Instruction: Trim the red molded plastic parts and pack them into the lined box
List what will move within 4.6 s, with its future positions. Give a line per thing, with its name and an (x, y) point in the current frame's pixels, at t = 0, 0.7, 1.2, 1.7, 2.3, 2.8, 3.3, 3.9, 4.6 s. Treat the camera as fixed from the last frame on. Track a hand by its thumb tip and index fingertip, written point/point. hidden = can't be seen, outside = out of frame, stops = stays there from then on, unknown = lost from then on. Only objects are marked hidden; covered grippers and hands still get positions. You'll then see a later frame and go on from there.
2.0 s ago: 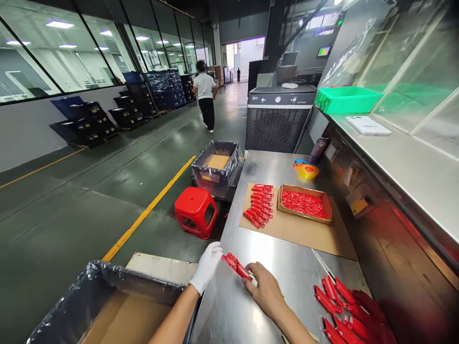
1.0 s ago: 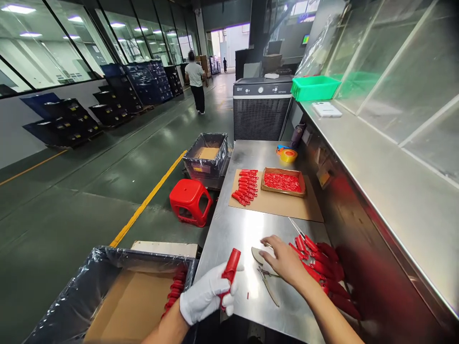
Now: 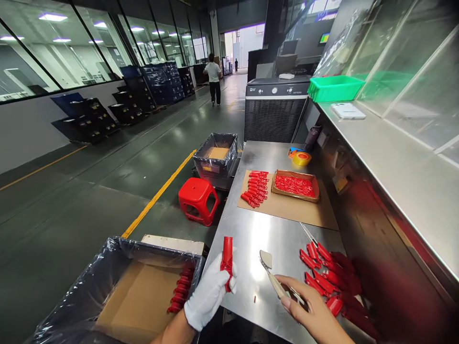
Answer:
red molded plastic part: (227, 262) (234, 264) (226, 259) (228, 259) (230, 255) (227, 252) (228, 254) (230, 254) (248, 231)
beige-handled cutting pliers: (281, 289) (250, 286) (260, 280) (248, 276) (247, 271) (245, 268) (245, 272) (244, 270) (276, 281)
silver utility knife: (324, 324) (324, 324) (324, 324) (291, 304) (283, 299) (277, 297) (278, 292) (274, 295) (308, 308)
left hand: (235, 271)/(237, 249) (240, 272)/(244, 251) (231, 267)/(236, 250) (233, 270)/(239, 257) (234, 271)/(239, 255) (230, 267)/(235, 257) (232, 268)/(240, 261) (230, 270)/(240, 257) (250, 242)/(250, 231)
right hand: (281, 297)/(271, 280) (253, 314)/(248, 274) (274, 301)/(264, 264) (266, 302)/(249, 263) (262, 286)/(249, 260) (256, 285)/(245, 260) (252, 298)/(244, 259) (257, 284)/(247, 276) (281, 293)/(278, 283)

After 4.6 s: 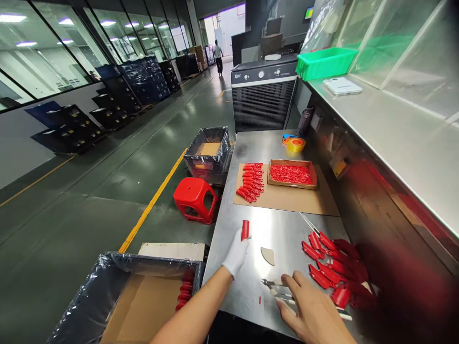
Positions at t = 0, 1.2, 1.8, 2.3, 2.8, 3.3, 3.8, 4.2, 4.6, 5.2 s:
red molded plastic part: (245, 231) (237, 259) (227, 261) (225, 257) (224, 259) (220, 253) (221, 249) (224, 258) (227, 266) (227, 271)
silver utility knife: (316, 306) (302, 305) (273, 310) (280, 316) (294, 240) (298, 203) (280, 210) (270, 263) (272, 271) (273, 276)
left hand: (248, 243)/(247, 231) (233, 252)/(245, 252) (235, 272)/(235, 247) (235, 266)/(234, 248) (232, 265)/(233, 247) (227, 257)/(228, 241) (218, 244)/(229, 244) (223, 253)/(231, 252) (227, 261)/(236, 256) (228, 266)/(238, 259)
right hand: (285, 297)/(281, 285) (282, 296)/(276, 286) (271, 301)/(260, 299) (273, 305)/(264, 306) (283, 236)/(287, 236) (283, 198)/(287, 198) (274, 210)/(278, 214) (249, 263)/(251, 271) (251, 270)/(248, 275) (253, 276)/(247, 277)

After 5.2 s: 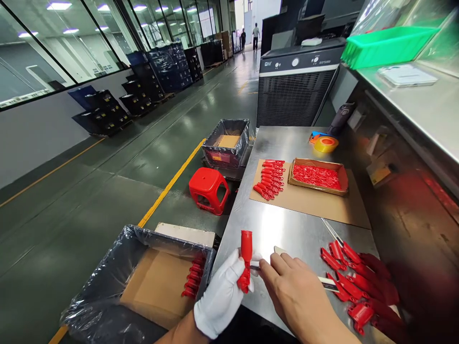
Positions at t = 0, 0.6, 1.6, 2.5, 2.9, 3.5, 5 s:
red molded plastic part: (245, 261) (244, 262) (253, 286) (253, 301) (254, 298) (248, 293) (247, 287)
silver utility knife: (293, 275) (286, 264) (305, 274) (308, 280) (310, 286) (303, 294) (308, 292)
left hand: (247, 256)/(257, 252) (244, 257)/(256, 257) (264, 302)/(254, 296) (267, 320)/(257, 314) (267, 317)/(261, 321) (262, 309)/(254, 308) (259, 298)/(255, 296)
right hand: (270, 270)/(263, 270) (268, 262)/(270, 263) (275, 271)/(279, 283) (275, 283)/(288, 299) (276, 288)/(290, 306) (275, 288)/(284, 310) (274, 283)/(273, 291)

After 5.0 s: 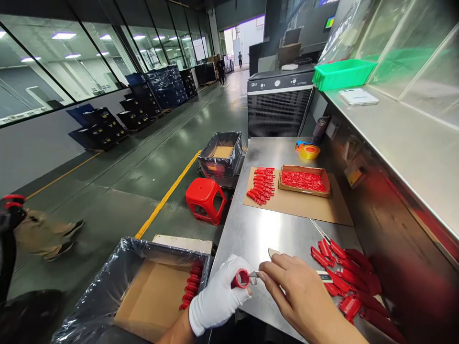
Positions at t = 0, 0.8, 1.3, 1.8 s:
red molded plastic part: (240, 279) (239, 270) stops
silver utility knife: (290, 276) (287, 278) (273, 275) (285, 258)
left hand: (250, 288)/(247, 287) (249, 271)/(247, 275) (250, 267)/(246, 273) (236, 252)/(244, 251)
right hand: (262, 272)/(262, 281) (260, 271)/(262, 282) (256, 274)/(254, 275) (271, 253)/(275, 266)

